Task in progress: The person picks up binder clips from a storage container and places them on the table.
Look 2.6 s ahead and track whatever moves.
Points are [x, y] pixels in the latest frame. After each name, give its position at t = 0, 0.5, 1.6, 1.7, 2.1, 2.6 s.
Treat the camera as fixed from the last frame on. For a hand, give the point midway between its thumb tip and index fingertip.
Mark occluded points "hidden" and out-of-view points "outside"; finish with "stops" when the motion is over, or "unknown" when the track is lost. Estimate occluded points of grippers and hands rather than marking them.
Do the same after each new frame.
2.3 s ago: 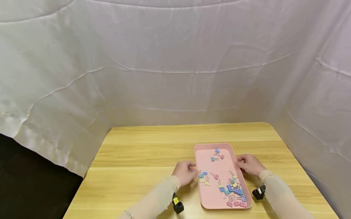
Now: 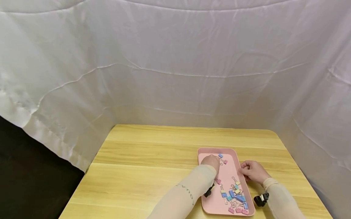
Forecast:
left hand: [216, 168] [215, 167] [144, 158] [141, 159] [142, 159] [173, 148]

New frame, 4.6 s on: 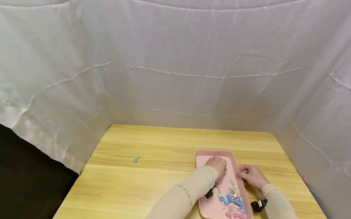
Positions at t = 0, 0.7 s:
left hand: [226, 171] [201, 156]

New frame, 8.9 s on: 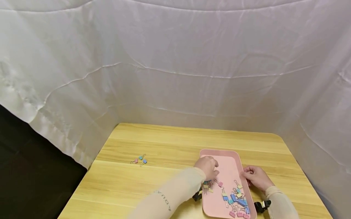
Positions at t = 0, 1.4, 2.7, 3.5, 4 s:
left hand: [219, 169] [225, 187] [223, 179] [184, 153] [162, 155]

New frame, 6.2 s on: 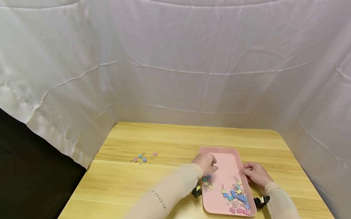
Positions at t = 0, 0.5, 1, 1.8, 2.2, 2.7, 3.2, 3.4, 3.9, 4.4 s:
yellow binder clip: [239, 192] [239, 192] [239, 192] [239, 192] [239, 189] [236, 185] [236, 184] [234, 180] [225, 171] hidden
teal binder clip: [238, 187] [238, 187] [238, 187] [238, 187] [236, 184] [234, 181] [234, 181] [233, 180] [230, 178] [230, 178]
left hand: [218, 166] [230, 178] [236, 191] [235, 190] [232, 187] [231, 184] [232, 183] [231, 181] [223, 176] [228, 173]

